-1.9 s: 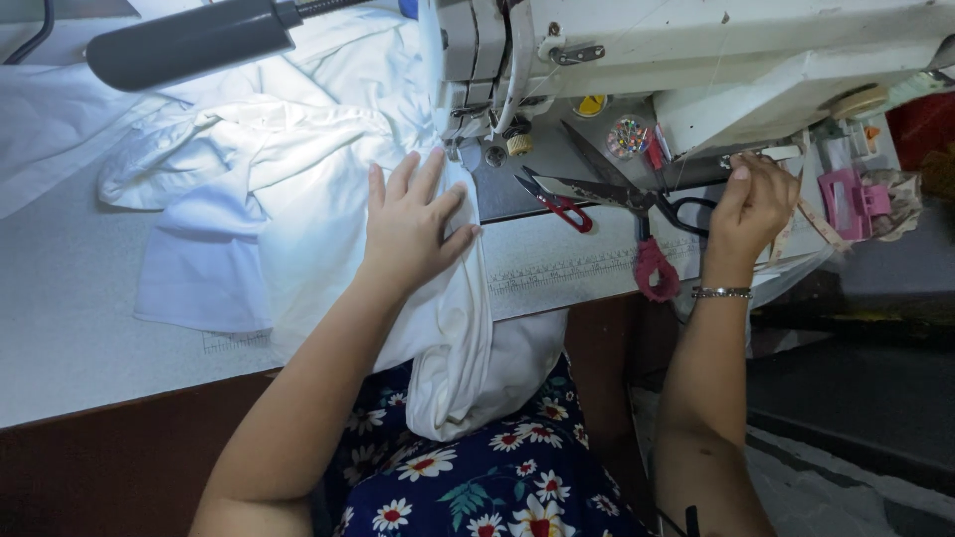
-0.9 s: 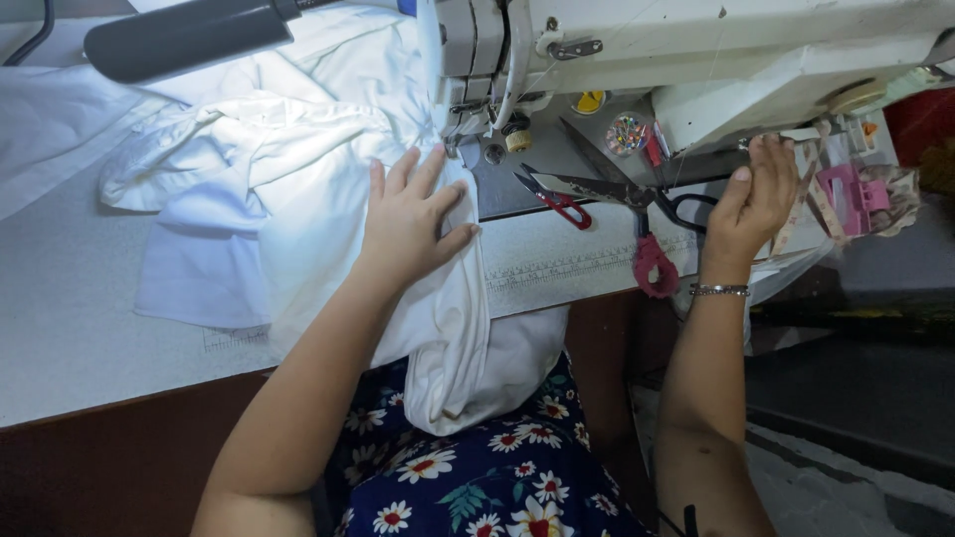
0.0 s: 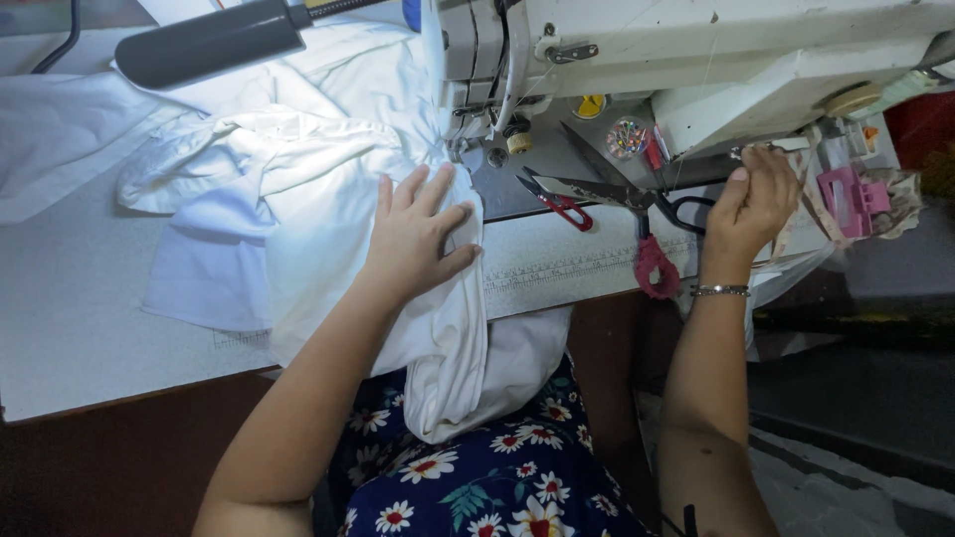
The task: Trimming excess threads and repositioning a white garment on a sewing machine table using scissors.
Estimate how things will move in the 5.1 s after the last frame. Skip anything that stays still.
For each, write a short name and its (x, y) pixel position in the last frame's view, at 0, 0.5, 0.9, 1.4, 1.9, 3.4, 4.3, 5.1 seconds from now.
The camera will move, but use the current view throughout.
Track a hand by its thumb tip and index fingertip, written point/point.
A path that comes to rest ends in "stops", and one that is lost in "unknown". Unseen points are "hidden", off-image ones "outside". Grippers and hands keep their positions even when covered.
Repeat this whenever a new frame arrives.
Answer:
white garment: (334, 213) (333, 210) (329, 206) (324, 209) (316, 212) (290, 230) (273, 220) (266, 224)
small red thread snips: (558, 203) (558, 203) (558, 203) (558, 203) (558, 203) (558, 203) (548, 191) (433, 188)
left hand: (475, 255)/(466, 212) (474, 244)/(463, 204) (469, 235)/(456, 198) (468, 218)/(446, 163) (455, 208)/(438, 163) (415, 212)/(399, 164) (402, 190)/(405, 191) (395, 193)/(434, 176)
right hand: (746, 170)/(744, 151) (748, 172)/(757, 145) (745, 171)/(749, 149) (740, 170)/(766, 138) outside outside (567, 200)/(559, 183) (435, 197)/(455, 196)

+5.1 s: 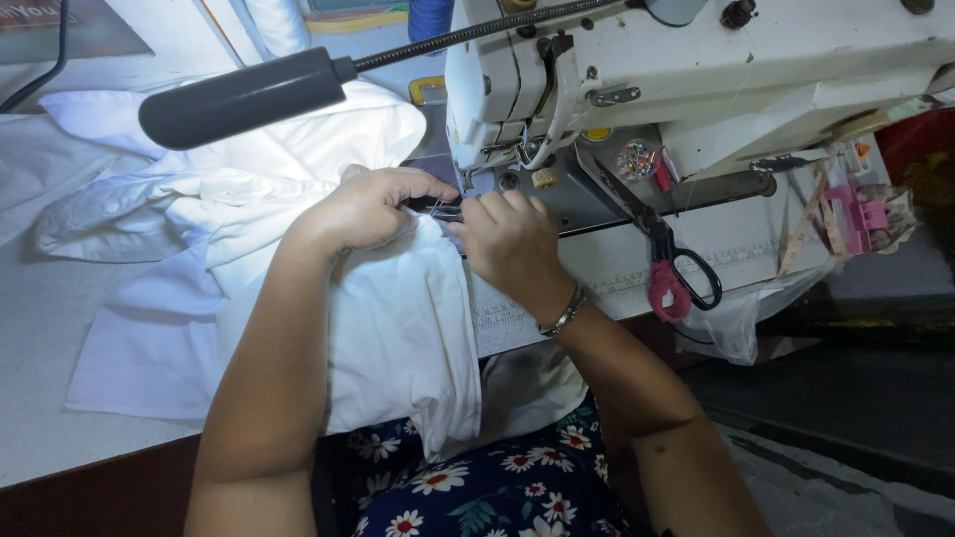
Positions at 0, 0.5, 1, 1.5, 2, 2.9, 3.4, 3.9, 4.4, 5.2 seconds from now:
white garment: (276, 254) (282, 246) (280, 248) (273, 252) (284, 252) (330, 308) (338, 311) (336, 299) (343, 307) (345, 289)
small red thread snips: (448, 210) (523, 199) (542, 209) stops
left hand: (409, 217)/(449, 199) (411, 223)/(452, 220) (410, 229)/(442, 223) (403, 211)/(409, 192) (403, 174)/(401, 172) (392, 206)/(380, 204) (403, 205)/(391, 210) (356, 212)/(403, 180) (438, 230)/(423, 212) (400, 166)/(395, 166)
right hand: (454, 221)/(472, 219) (506, 205)/(515, 182) (475, 174)/(486, 187) (566, 146)/(565, 159) (465, 314)/(459, 271) (538, 405)/(536, 402) (587, 431)/(590, 427) (546, 440)/(562, 444) (520, 398)/(515, 374) (511, 352)/(514, 354)

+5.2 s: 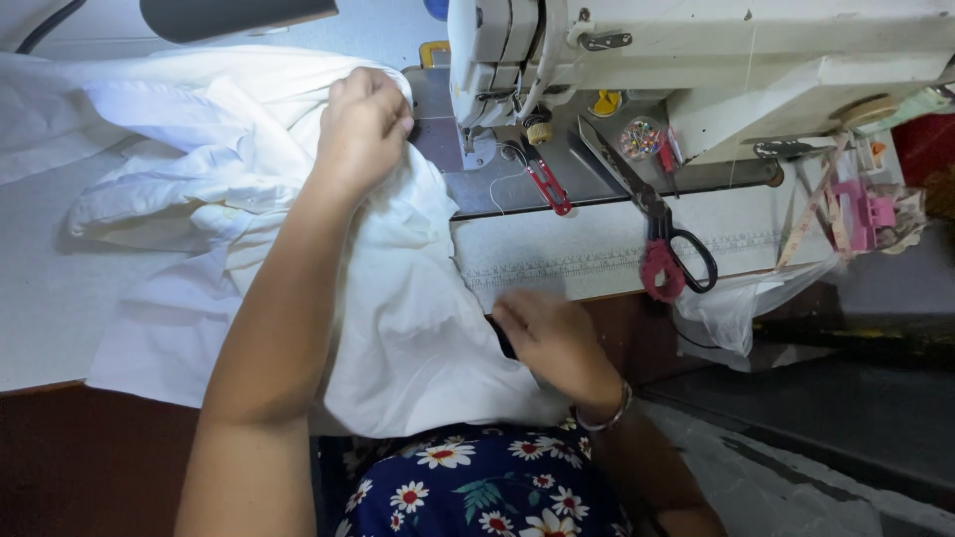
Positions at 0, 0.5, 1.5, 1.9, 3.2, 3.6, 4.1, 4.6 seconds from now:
small red thread snips: (543, 176) (543, 176) (532, 176) (534, 197) (478, 225) (475, 226) (465, 224) (503, 223)
left hand: (405, 121)/(400, 121) (417, 162)/(420, 148) (447, 149)/(442, 155) (429, 133)/(428, 143) (437, 195)/(429, 201) (441, 200)/(435, 206) (437, 202)/(433, 207) (435, 209)/(431, 208)
right hand: (499, 310)/(502, 314) (453, 180)/(453, 181) (516, 186)/(532, 166) (540, 198)/(529, 186) (451, 231)/(481, 240) (448, 225)/(482, 239) (444, 220)/(476, 234) (483, 222)/(510, 237)

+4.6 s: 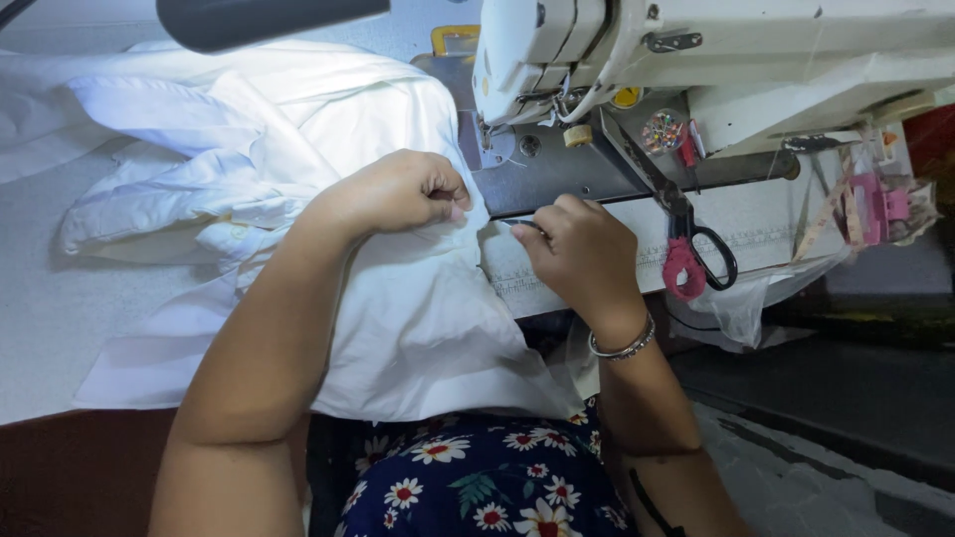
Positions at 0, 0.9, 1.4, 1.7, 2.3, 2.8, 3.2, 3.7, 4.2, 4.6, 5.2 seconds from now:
white garment: (355, 248) (354, 252) (354, 252) (354, 252) (342, 230) (313, 233) (301, 234) (306, 241) (317, 259) (297, 272) (292, 267)
small red thread snips: (530, 224) (554, 210) stops
left hand: (462, 212)/(456, 210) (468, 182)/(481, 178) (435, 147)/(441, 138) (432, 138)/(436, 134) (430, 154)/(438, 112) (387, 108)/(374, 101) (308, 60)/(291, 52) (230, 54)/(230, 49) (151, 130)/(169, 149) (127, 169)/(157, 213) (130, 181)/(158, 222)
right hand: (519, 228)/(545, 242) (481, 213)/(489, 193) (875, 297)/(854, 298) (761, 310)/(770, 310) (647, 322)/(637, 305) (511, 346)/(512, 347) (510, 398)/(492, 384) (565, 374)/(546, 355) (598, 331)/(595, 327) (602, 378)/(599, 381) (574, 390)/(557, 379)

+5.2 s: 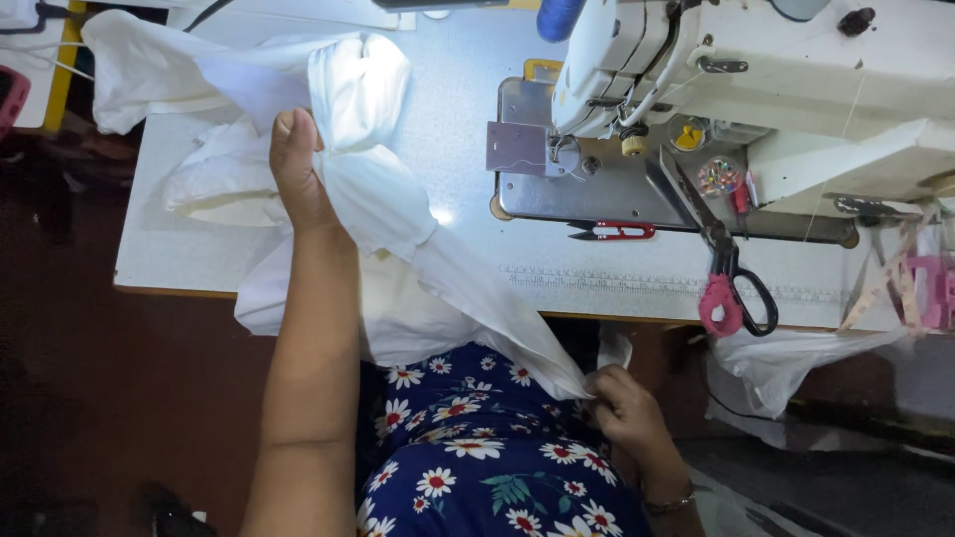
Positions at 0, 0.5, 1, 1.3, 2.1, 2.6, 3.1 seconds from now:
white garment: (373, 239) (378, 255) (308, 218) (367, 242) (380, 217) stops
left hand: (303, 114)/(307, 153) (352, 134)/(331, 140) (177, 147)/(212, 150) outside (425, 75)/(402, 40) (440, 115)/(431, 74) (456, 127)/(416, 65)
right hand: (602, 407)/(588, 393) (586, 404)/(601, 394) (607, 425)/(622, 432) (614, 418)/(603, 426) (699, 340)/(702, 319) (736, 294)/(742, 258) (717, 314)/(741, 280)

